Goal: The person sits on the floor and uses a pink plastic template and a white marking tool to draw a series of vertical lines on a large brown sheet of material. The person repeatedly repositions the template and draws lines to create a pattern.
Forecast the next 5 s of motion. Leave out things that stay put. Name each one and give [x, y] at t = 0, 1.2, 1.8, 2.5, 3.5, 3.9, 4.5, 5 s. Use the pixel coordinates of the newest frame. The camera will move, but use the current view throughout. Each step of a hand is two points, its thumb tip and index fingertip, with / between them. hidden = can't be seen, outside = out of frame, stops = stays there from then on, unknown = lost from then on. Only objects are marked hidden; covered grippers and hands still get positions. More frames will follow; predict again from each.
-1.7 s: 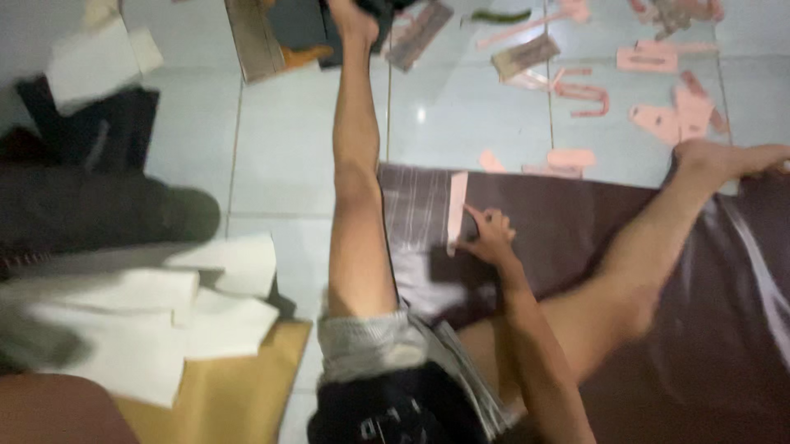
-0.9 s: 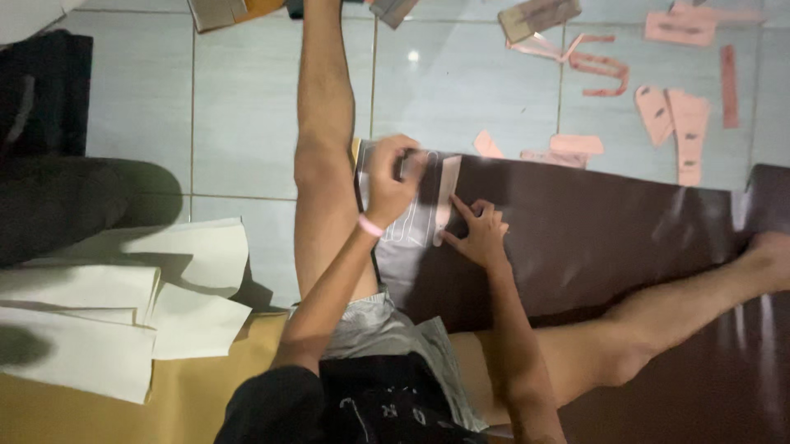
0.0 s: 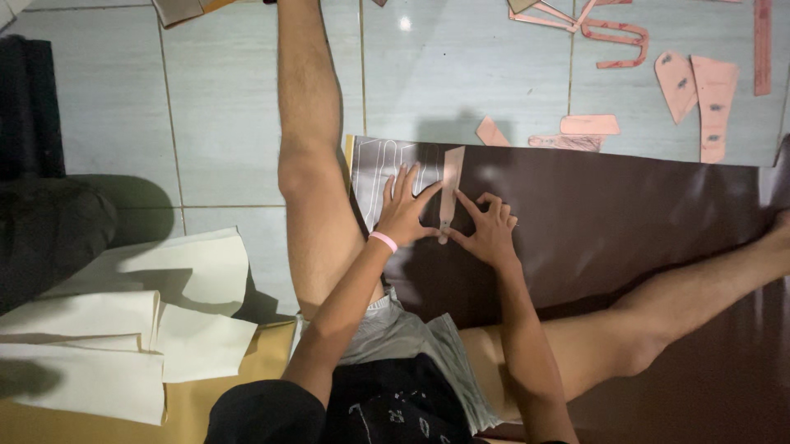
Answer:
pink strap template with angled end: [449, 192] [458, 186] [459, 187] [460, 186] [459, 188] [458, 190] [481, 204] [486, 210]
thin white marking pen: hidden hidden hidden [454, 237] [465, 228] [464, 224] [522, 206] hidden
left hand: [440, 236]/[442, 180] [448, 227]/[472, 206] [469, 210]/[468, 193] [448, 230]/[457, 181] [447, 232]/[463, 196] [448, 232]/[458, 200] [457, 223]/[457, 197] [465, 204]/[473, 199]
right hand: [445, 234]/[459, 195] [453, 203]/[449, 196] [503, 153]/[492, 147] [473, 254]/[461, 241] [479, 235]/[471, 226] [481, 234]/[473, 225] [548, 220]/[536, 213] [492, 247]/[508, 215]

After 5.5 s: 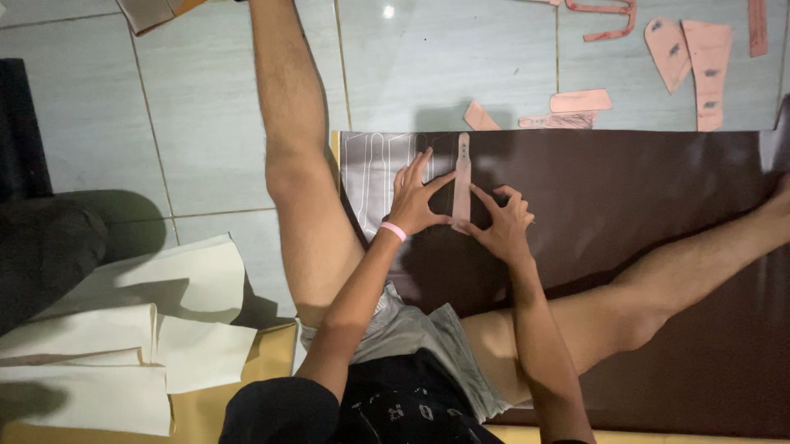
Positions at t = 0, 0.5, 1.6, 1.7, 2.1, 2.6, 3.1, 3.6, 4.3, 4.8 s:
thin white marking pen: hidden hidden hidden hidden hidden [475, 138] [469, 185] [462, 230] [473, 157] [474, 144]
left hand: [453, 224]/[455, 174] [452, 225]/[455, 175] [466, 232]/[480, 210] [465, 232]/[481, 210] [449, 214]/[479, 181] [479, 181]/[470, 164] [449, 219]/[459, 164] [453, 213]/[465, 156] [450, 213]/[463, 180] [451, 212]/[471, 184]
right hand: [460, 227]/[475, 190] [458, 231]/[473, 192] [468, 222]/[457, 215] [464, 221]/[451, 215] [481, 156]/[469, 150] [492, 144]/[477, 136] [493, 189]/[480, 174] [482, 246]/[468, 234] [483, 165]/[479, 158] [487, 147]/[482, 143]

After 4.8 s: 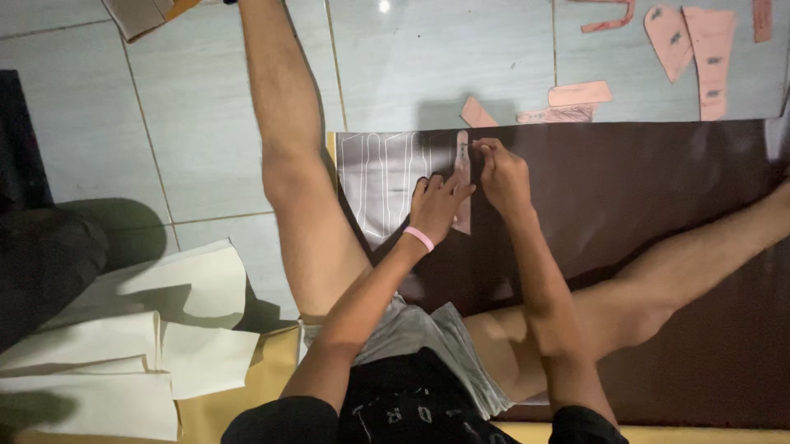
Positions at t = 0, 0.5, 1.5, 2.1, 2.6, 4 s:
pink strap template with angled end: [463, 180] [436, 186] [505, 191] [477, 181] stops
thin white marking pen: [474, 146] [561, 140] hidden hidden hidden hidden
short pink slanted pattern piece: [478, 115] [494, 101] [490, 74] stops
scribbled pink strap template: [555, 115] [566, 113] [566, 98] stops
left hand: [453, 214]/[473, 185] [446, 211]/[445, 200] [471, 208]/[487, 200] [469, 217]/[468, 174] [470, 217]/[468, 173] [489, 254]/[495, 234]
right hand: [487, 148]/[482, 144] [493, 136]/[496, 110] [515, 206]/[533, 168] [478, 221]/[488, 178] [478, 222]/[488, 178] [490, 235]/[478, 225]

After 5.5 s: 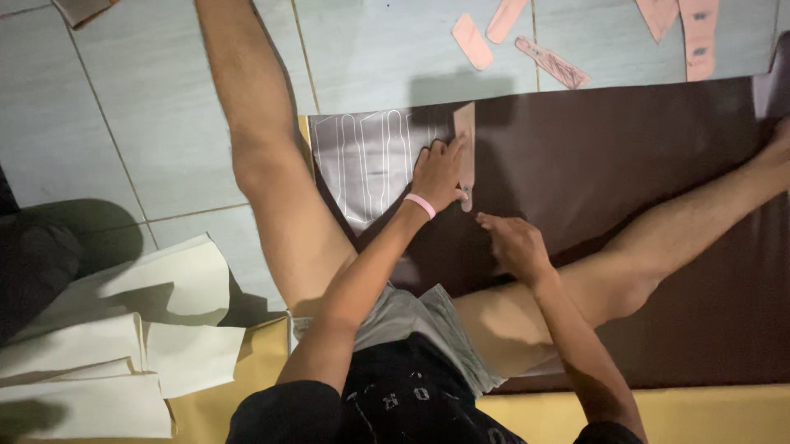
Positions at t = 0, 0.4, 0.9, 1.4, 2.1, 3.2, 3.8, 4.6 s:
pink strap template with angled end: [465, 155] [466, 155] [468, 157] [466, 153] hidden [485, 194] [471, 182] [428, 166]
thin white marking pen: [478, 216] [479, 214] [481, 205] [482, 189] hidden hidden hidden hidden
left hand: [463, 203]/[462, 139] [463, 202]/[460, 145] [463, 202]/[460, 151] [463, 200]/[476, 160] [449, 175]/[447, 164] [489, 232]/[482, 210] [433, 182]/[425, 169] [415, 205]/[410, 161]
right hand: [490, 229]/[481, 217] [490, 223]/[482, 214] [496, 208]/[489, 201] [496, 195]/[488, 188] [694, 316]/[705, 298] outside [767, 351]/[767, 359] [429, 213]/[439, 170]

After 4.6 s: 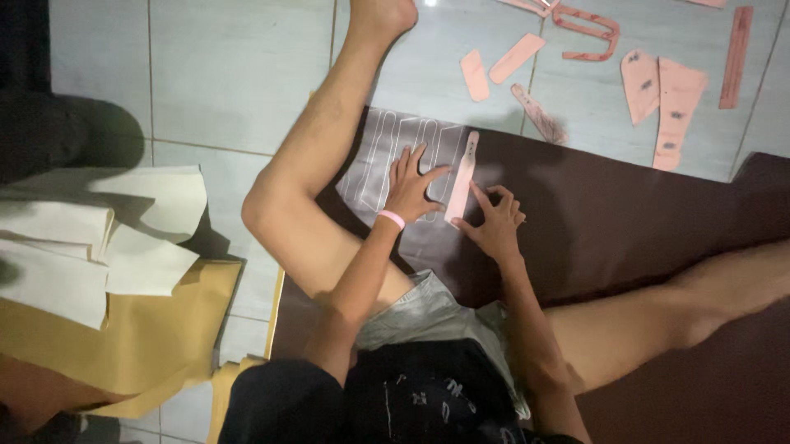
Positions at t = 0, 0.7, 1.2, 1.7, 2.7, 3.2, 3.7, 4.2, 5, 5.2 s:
thin white marking pen: hidden [528, 216] hidden hidden hidden [461, 216] [473, 181] [485, 145] [492, 134] [486, 136]
left hand: [442, 212]/[448, 169] [446, 217]/[457, 177] [460, 206]/[465, 179] [480, 224]/[478, 201] [476, 168]/[478, 149] [453, 200]/[469, 156] [461, 181]/[468, 167] [463, 184]/[474, 172] [465, 210]/[476, 175] [459, 207]/[474, 171]
right hand: [453, 223]/[473, 185] [454, 222]/[475, 184] [474, 203]/[492, 177] [465, 214]/[458, 203] [513, 140]/[503, 129] [478, 234]/[467, 230] [504, 191]/[497, 185] [493, 152]/[486, 146] [506, 143]/[495, 133] [503, 145]/[492, 138]

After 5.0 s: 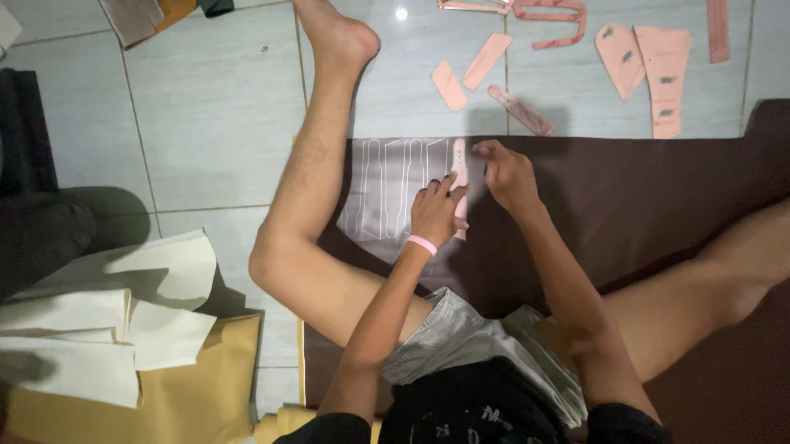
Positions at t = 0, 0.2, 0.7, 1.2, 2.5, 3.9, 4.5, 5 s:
pink strap template with angled end: [459, 189] [455, 189] [446, 184] [488, 199] [469, 181] [477, 175] [479, 175] [479, 188]
thin white marking pen: [474, 149] [469, 152] [506, 169] hidden hidden hidden hidden [503, 138]
left hand: [461, 225]/[466, 189] [455, 222]/[463, 186] [447, 205]/[438, 190] [471, 213]/[486, 211] [461, 225]/[464, 169] [473, 218]/[488, 182] [498, 204]/[499, 184] [471, 226]/[481, 178]
right hand: [489, 155]/[477, 148] [487, 157]/[475, 152] [521, 175]/[512, 169] [508, 223]/[516, 203] [469, 221]/[481, 187] [478, 229]/[467, 221] [498, 140]/[480, 140] [524, 142]/[511, 139]

